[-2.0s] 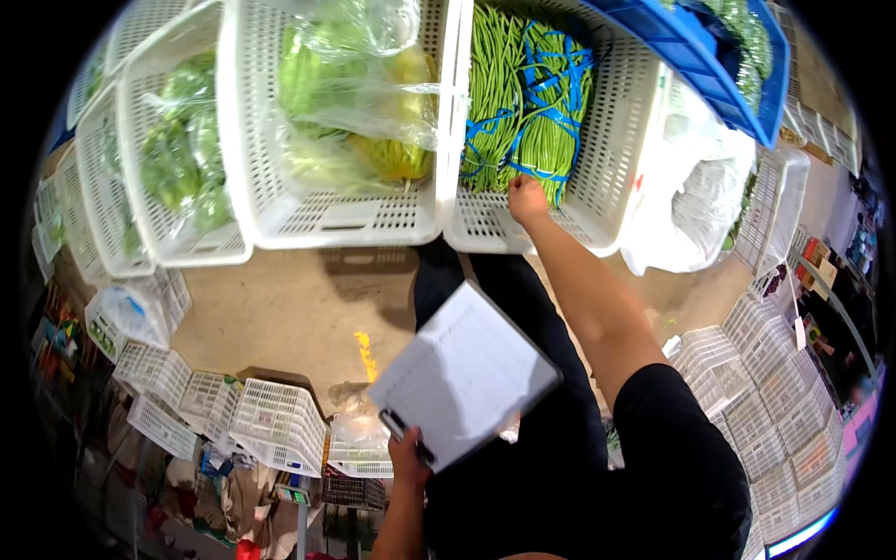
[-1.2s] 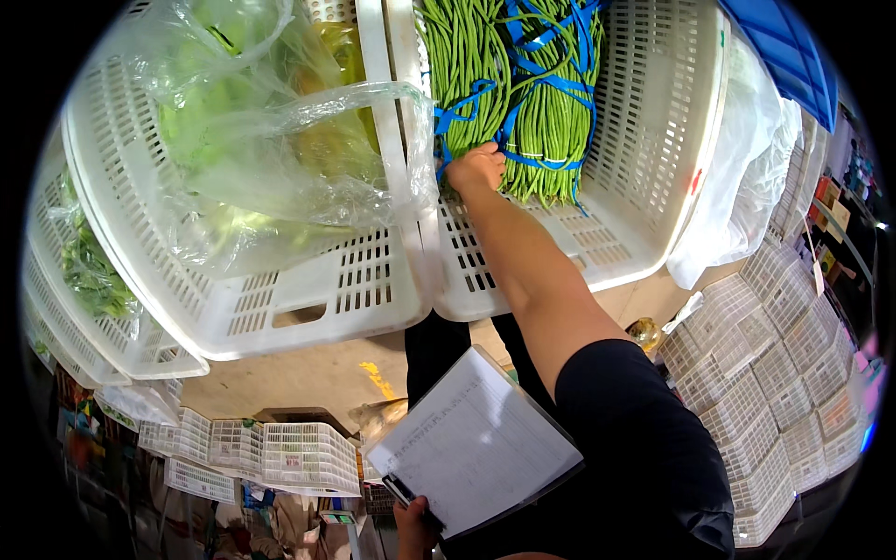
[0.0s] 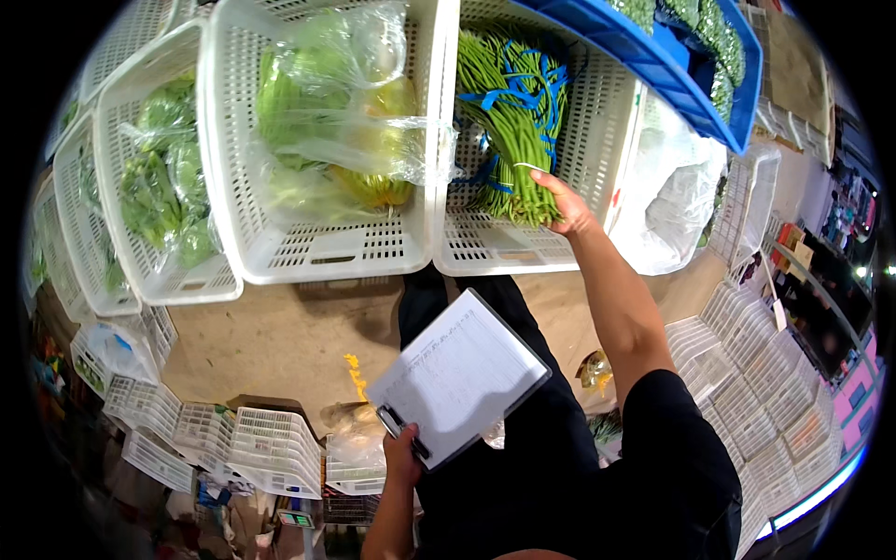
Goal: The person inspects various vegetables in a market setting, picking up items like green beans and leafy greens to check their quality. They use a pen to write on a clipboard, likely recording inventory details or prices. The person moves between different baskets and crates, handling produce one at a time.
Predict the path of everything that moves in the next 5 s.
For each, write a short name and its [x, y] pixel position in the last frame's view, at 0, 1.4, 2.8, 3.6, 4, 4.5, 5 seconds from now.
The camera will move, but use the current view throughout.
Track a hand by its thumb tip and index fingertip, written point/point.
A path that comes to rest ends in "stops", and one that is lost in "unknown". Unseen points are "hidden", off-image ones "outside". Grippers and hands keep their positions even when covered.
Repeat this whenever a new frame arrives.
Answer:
clipboard with printed sheets: [459, 378] [389, 493] [290, 559] outside outside stops
black pen: [419, 448] [429, 502] outside outside outside outside outside
bundle of long green beans: [507, 129] [270, 556] [249, 472] stops
left hand: [414, 427]/[409, 414] [417, 503]/[419, 502] outside/[306, 559] outside outside outside outside
right hand: [535, 171]/[519, 174] outside/[278, 559] outside outside outside outside outside

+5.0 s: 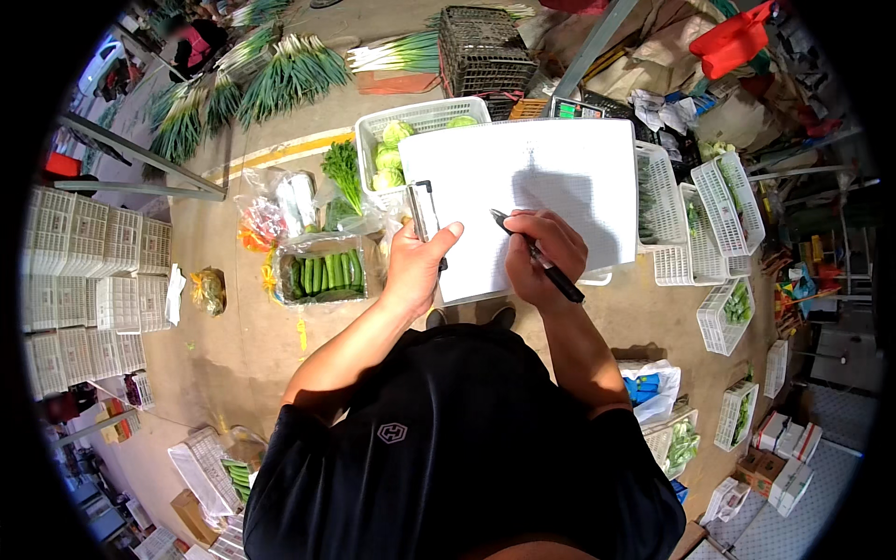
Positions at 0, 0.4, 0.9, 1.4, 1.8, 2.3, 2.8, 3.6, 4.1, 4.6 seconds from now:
clipboard with printed sheets: [519, 206] [521, 209] [518, 213] [466, 206] [466, 236] [523, 268] [531, 236] [522, 285] [511, 347] [559, 318]
black pen: [538, 256] [534, 258] [530, 260] [584, 227] [598, 179] [582, 143] [583, 173] [575, 311] [556, 377] [605, 348]
left hand: [458, 226]/[457, 214] [460, 230]/[458, 215] [457, 233]/[457, 218] [423, 225]/[420, 224] [436, 261]/[431, 259] [512, 293]/[509, 298] [521, 267]/[518, 272] [514, 344]/[495, 336] [504, 399]/[483, 389] [555, 374]/[536, 369]
right hand: [517, 235]/[518, 222] [514, 235]/[512, 223] [514, 235]/[508, 224] [572, 213]/[563, 212] [597, 180]/[599, 180] [585, 148]/[585, 144] [583, 133]/[587, 128] [556, 316]/[548, 317] [541, 381]/[529, 391] [592, 353]/[586, 363]

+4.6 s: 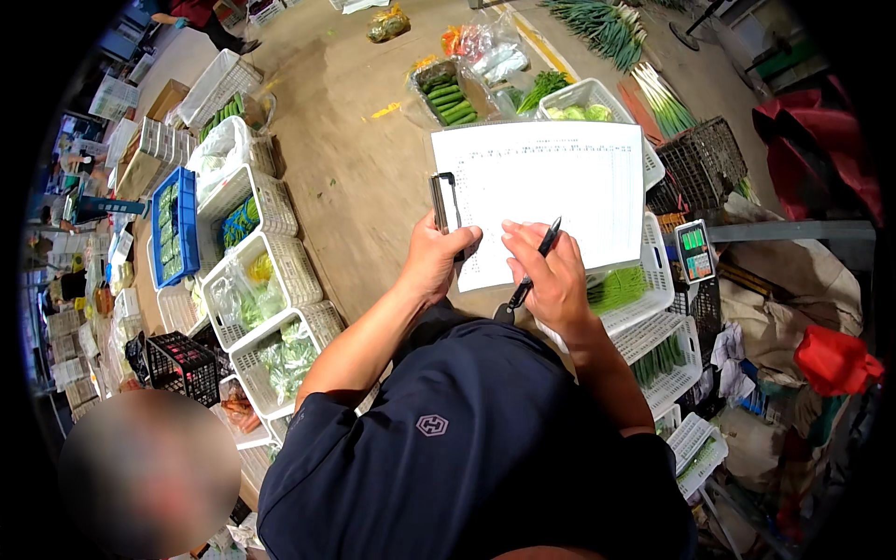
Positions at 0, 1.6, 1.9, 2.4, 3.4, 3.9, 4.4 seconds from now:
clipboard with printed sheets: [539, 202] [296, 385] [361, 447] [387, 435] [377, 419] [377, 412] [364, 425]
clear bag of bok choy: hidden [299, 372] [299, 372] [298, 371] [290, 387] [295, 387] [272, 408]
clear bag of bok choy: hidden [284, 382] [284, 382] [284, 382] [284, 382] [279, 390] [255, 399]
left hand: [477, 229]/[473, 211] [318, 430]/[315, 415] [379, 483]/[381, 480] [390, 468]/[398, 468] [381, 451]/[390, 452] [382, 441]/[393, 442] [374, 454]/[380, 453]
right hand: [519, 261]/[511, 238] [344, 377]/[335, 367] [335, 361]/[335, 352] [316, 379]/[308, 364] [293, 365]/[291, 365] [291, 377]/[291, 380] [275, 378]/[272, 383]

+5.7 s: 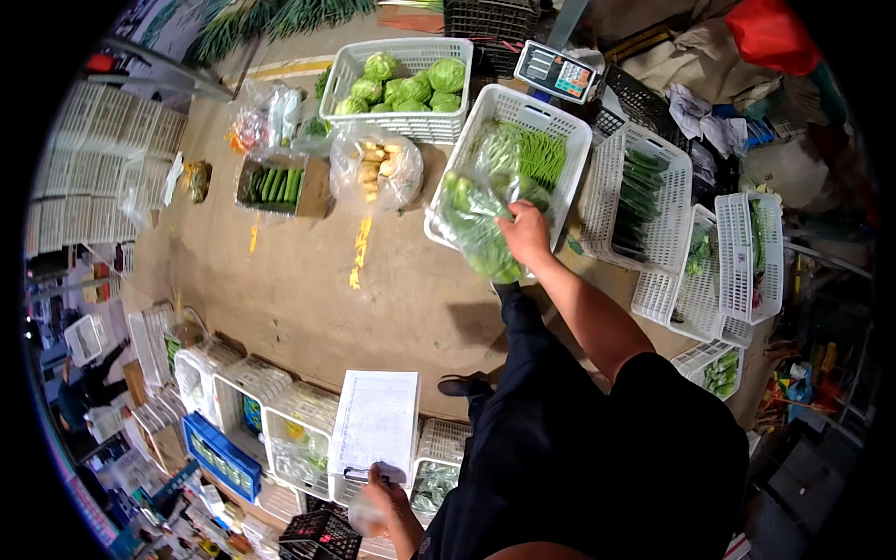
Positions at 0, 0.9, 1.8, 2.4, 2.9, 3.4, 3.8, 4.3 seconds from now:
clipboard with printed sheets: [375, 424] [364, 302] [353, 316] [356, 327] [353, 354] [350, 362] [347, 363] [354, 365]
black pen: hidden hidden [580, 158] [440, 396] [440, 407] [437, 414] [436, 409] [508, 415]
clear bag of bok choy: [476, 224] [498, 152] stops
clear bag of bok choy: [515, 200] [584, 146] hidden hidden hidden hidden hidden hidden
left hand: [372, 469]/[373, 467] [348, 370]/[340, 364] [349, 399]/[334, 371] [362, 407]/[339, 378] [367, 425]/[342, 398] [368, 433]/[339, 402] [367, 434]/[341, 407] [361, 432]/[339, 411]
right hand: [496, 222]/[506, 212] [406, 334]/[410, 317] [578, 146]/[548, 133] [400, 397]/[375, 399] [396, 405]/[372, 409] [391, 409]/[370, 416] [394, 408]/[369, 413] [472, 392]/[441, 383]

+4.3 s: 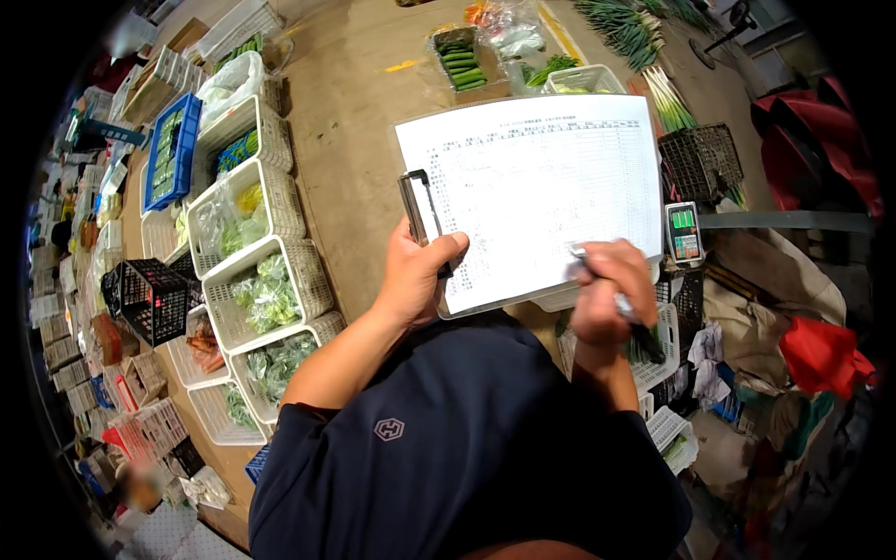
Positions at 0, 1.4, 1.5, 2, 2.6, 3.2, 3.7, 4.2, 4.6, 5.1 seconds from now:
clipboard with printed sheets: [531, 200] [483, 261] [480, 256] [475, 248] [471, 249] [469, 247] [484, 247] [536, 223] [566, 220] [523, 234]
clear bag of bok choy: [579, 228] [579, 228] [579, 228] [592, 220] stops
clear bag of bok choy: hidden [616, 244] [613, 240] [620, 248] [620, 250] [628, 227] stops
left hand: [467, 233]/[457, 208] [459, 245]/[451, 246] [459, 241]/[451, 242] [456, 227]/[447, 231] [452, 223]/[442, 233] [452, 221]/[439, 227] [462, 224]/[454, 225] [506, 210]/[500, 213] [530, 210]/[523, 213] [487, 234]/[486, 236]
right hand: [614, 271]/[610, 251] [593, 234]/[612, 253] [594, 231]/[609, 249] [610, 231]/[615, 239] [615, 255]/[629, 268] [599, 228]/[614, 236] [600, 250]/[616, 265] [555, 260]/[560, 250] [587, 251]/[594, 243] [660, 261]/[680, 258]

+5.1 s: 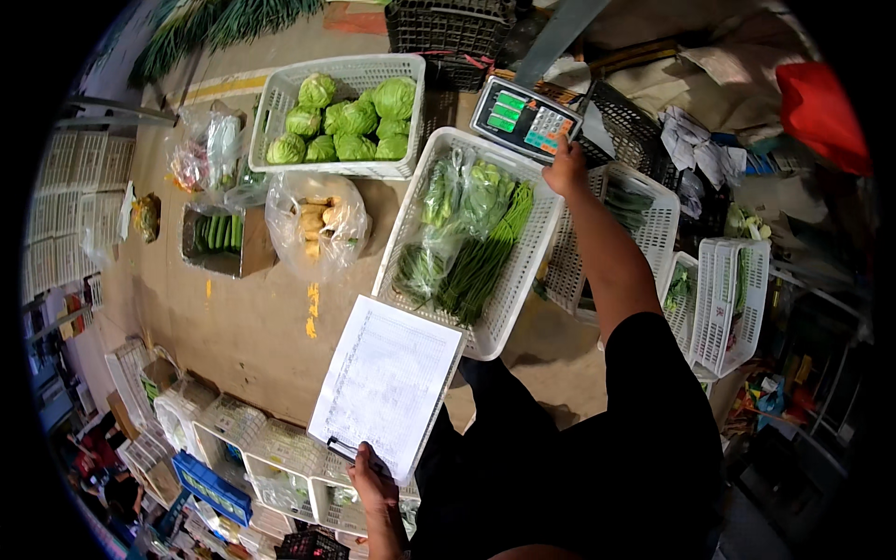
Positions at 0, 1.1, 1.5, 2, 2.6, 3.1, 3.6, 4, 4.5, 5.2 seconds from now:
clipboard with printed sheets: [386, 388] [287, 514] [284, 544] [345, 544] [447, 543] [460, 547] [443, 547] [417, 550] outside [509, 536]
left hand: [361, 448]/[364, 444] [316, 538]/[307, 521] [323, 559]/[312, 546] [381, 549]/[374, 542] [473, 548]/[471, 542] [482, 553]/[487, 546] [463, 558]/[471, 552] [437, 556]/[443, 552] outside [533, 533]/[535, 528]
right hand: [544, 165]/[559, 132] [372, 476]/[365, 469] [351, 485]/[341, 478] [347, 452]/[341, 448] [378, 513]/[373, 508] [378, 527]/[375, 522] [355, 519]/[353, 513] [331, 502]/[331, 495] [315, 495]/[314, 487] [428, 505]/[424, 500]

